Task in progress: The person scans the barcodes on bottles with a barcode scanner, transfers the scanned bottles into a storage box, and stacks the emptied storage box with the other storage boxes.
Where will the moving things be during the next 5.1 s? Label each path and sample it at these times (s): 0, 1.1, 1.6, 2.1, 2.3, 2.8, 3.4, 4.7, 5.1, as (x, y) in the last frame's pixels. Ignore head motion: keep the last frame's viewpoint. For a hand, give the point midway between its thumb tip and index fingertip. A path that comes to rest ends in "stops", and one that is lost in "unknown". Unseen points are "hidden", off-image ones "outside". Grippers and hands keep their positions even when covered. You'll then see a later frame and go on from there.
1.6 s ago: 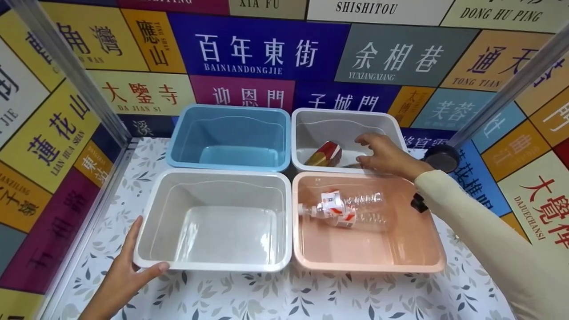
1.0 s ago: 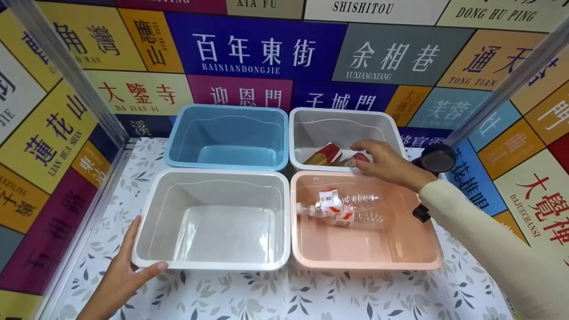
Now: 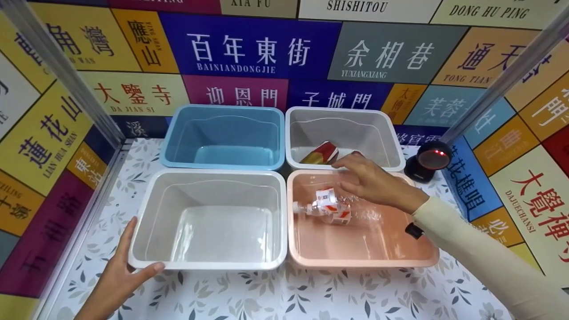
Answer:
clear plastic bottle with red and white label: (339, 202) (339, 202) (339, 202) (337, 202) (337, 202) (337, 203) (337, 203) (347, 193) (351, 191)
right hand: (340, 172) (338, 191) (338, 195) (340, 198) (340, 197) (339, 198) (338, 198) (353, 190) (358, 188)

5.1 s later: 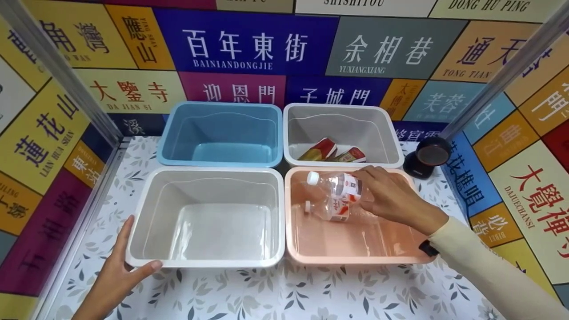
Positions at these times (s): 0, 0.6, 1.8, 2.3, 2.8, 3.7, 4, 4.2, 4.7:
clear plastic bottle with red and white label: (349, 188) (355, 181) (374, 165) (388, 156) (398, 153) (409, 152) (413, 152) (416, 151) (420, 152)
right hand: (356, 185) (366, 181) (385, 168) (396, 160) (407, 156) (418, 156) (421, 156) (424, 156) (430, 157)

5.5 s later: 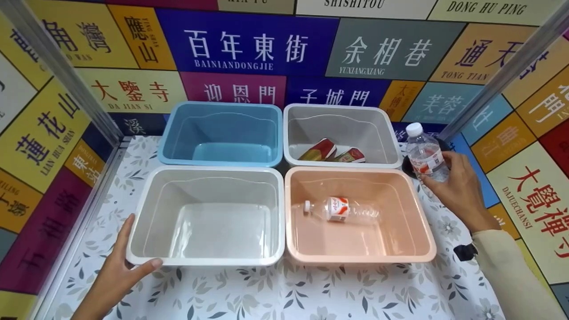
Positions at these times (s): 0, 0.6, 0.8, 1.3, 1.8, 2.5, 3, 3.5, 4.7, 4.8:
clear plastic bottle with red and white label: (427, 156) (434, 158) (436, 160) (440, 164) (441, 167) (443, 167) (442, 164) (439, 162) (434, 150) (432, 149)
right hand: (437, 161) (443, 164) (446, 166) (449, 170) (449, 174) (450, 174) (449, 171) (448, 167) (441, 156) (440, 155)

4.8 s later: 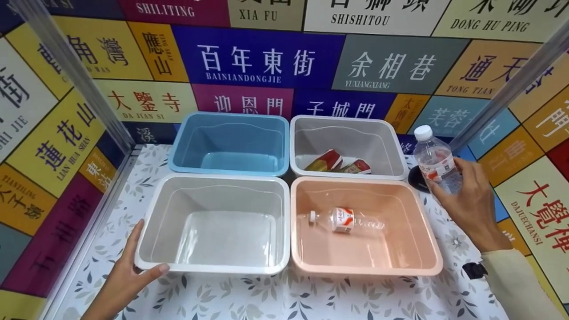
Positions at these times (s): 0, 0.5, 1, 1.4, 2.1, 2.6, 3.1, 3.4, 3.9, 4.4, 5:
clear plastic bottle with red and white label: (437, 162) (432, 159) (429, 159) (427, 157) (418, 157) (410, 156) (402, 153) (393, 151) (380, 151) (371, 151) (364, 153)
right hand: (446, 167) (441, 164) (439, 163) (438, 162) (428, 163) (420, 161) (413, 157) (405, 154) (392, 154) (385, 155) (378, 156)

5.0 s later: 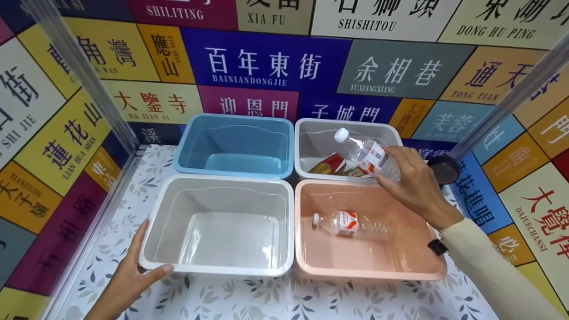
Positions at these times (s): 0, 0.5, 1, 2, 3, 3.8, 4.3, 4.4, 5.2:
clear plastic bottle with red and white label: (369, 156) (356, 157) (341, 157) (324, 154) (309, 153) (300, 153) (295, 153) (295, 153) (288, 152)
right hand: (383, 160) (371, 159) (358, 158) (340, 154) (324, 153) (316, 152) (310, 150) (309, 150) (304, 149)

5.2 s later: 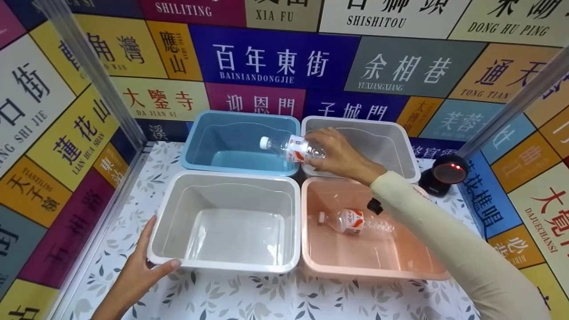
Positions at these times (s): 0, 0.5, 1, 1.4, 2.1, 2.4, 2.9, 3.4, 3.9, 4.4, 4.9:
clear plastic bottle with red and white label: (295, 149) (287, 151) (275, 150) (268, 151) (258, 149) (254, 148) (250, 148) (246, 149) (253, 168) stops
right hand: (311, 147) (302, 148) (290, 146) (283, 148) (272, 147) (268, 146) (263, 145) (258, 146) (262, 146) (278, 147) (292, 151)

